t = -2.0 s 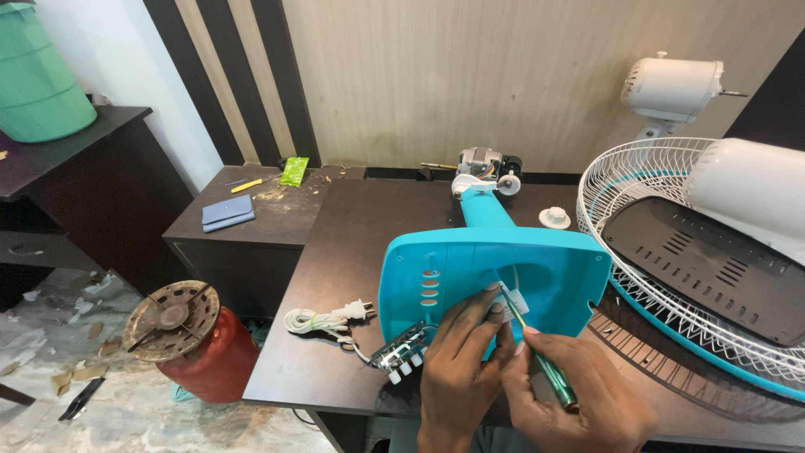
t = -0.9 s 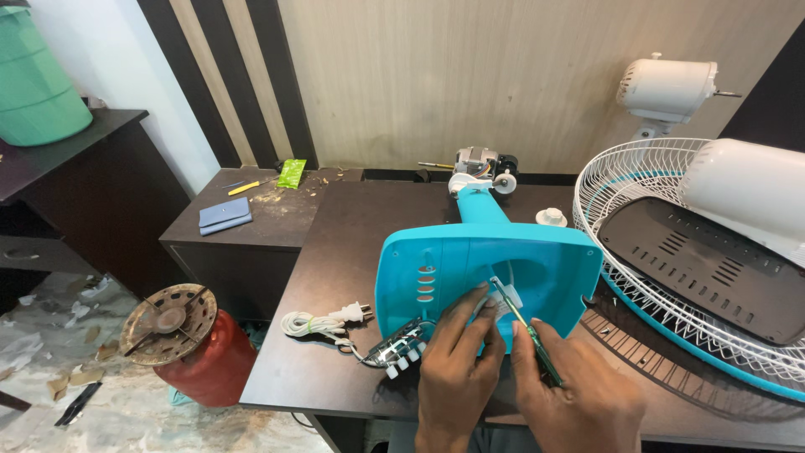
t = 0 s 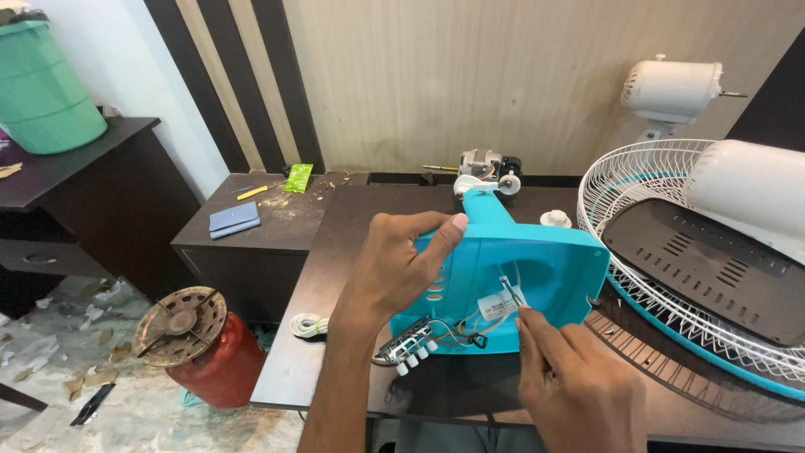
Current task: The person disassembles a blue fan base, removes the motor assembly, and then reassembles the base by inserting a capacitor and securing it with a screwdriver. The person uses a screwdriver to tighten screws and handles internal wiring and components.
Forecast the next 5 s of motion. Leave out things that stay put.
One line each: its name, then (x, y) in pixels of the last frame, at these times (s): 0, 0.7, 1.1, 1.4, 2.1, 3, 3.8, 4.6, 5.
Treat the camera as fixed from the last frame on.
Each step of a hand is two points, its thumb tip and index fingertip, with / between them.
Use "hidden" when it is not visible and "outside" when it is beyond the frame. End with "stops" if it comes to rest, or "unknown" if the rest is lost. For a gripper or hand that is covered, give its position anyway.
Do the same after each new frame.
right hand: (521, 331)/(527, 313) (514, 323)/(528, 321) (514, 318)/(526, 323) (517, 320)/(534, 326) (515, 313)/(526, 319) (513, 316)/(514, 317) (529, 313)/(523, 299) (523, 319)/(533, 308) (520, 322)/(517, 311)

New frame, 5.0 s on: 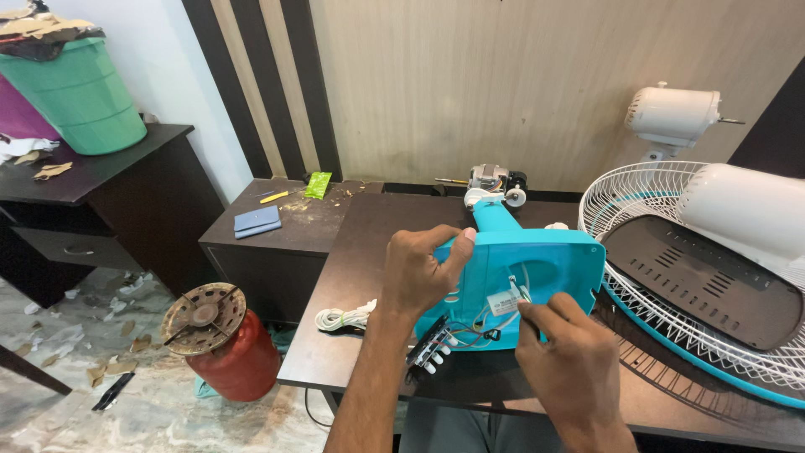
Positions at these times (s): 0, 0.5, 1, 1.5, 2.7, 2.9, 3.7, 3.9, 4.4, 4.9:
green-handled screwdriver: (528, 312) (532, 311) (525, 304) (526, 308) (542, 326) (537, 324) (528, 301) (524, 300) (540, 318) (528, 304)
right hand: (524, 319)/(522, 308) (531, 312)/(538, 301) (526, 317)/(524, 297) (527, 306)/(524, 301) (554, 327)/(557, 310) (543, 326)/(537, 313) (530, 327)/(531, 305) (523, 314)/(528, 298) (534, 314)/(549, 313) (529, 308)/(531, 309)

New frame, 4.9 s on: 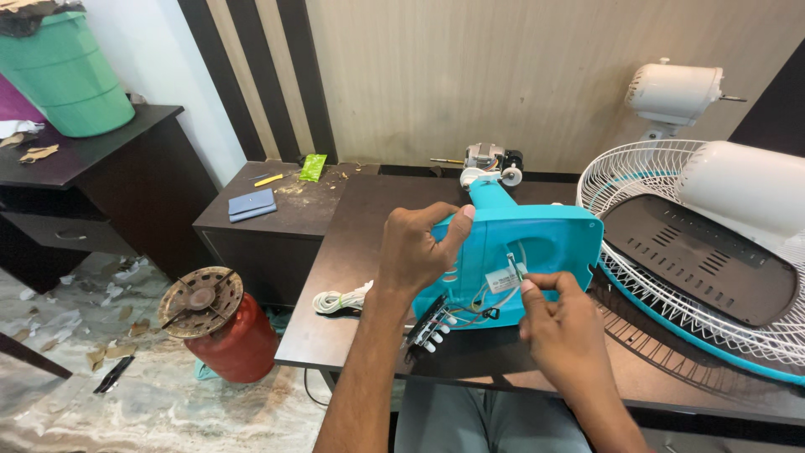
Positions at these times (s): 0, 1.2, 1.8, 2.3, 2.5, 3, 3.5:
green-handled screwdriver: (525, 284) (538, 324) (487, 338) (484, 334) (481, 326) (487, 312) (495, 306)
switch assembly with white buttons: (430, 323) (430, 323) (427, 328) (437, 331) (444, 320) (456, 303) (463, 297)
left hand: (471, 209)/(465, 220) (442, 236)/(425, 202) (421, 350)/(406, 336) (429, 333)/(424, 324) (448, 301)/(444, 292) (458, 278)/(457, 270) (459, 304)/(452, 274)
right hand: (526, 288)/(528, 290) (520, 327)/(526, 295) (481, 346)/(482, 307) (463, 338)/(465, 304) (455, 346)/(462, 301) (455, 331)/(469, 288) (462, 320)/(473, 291)

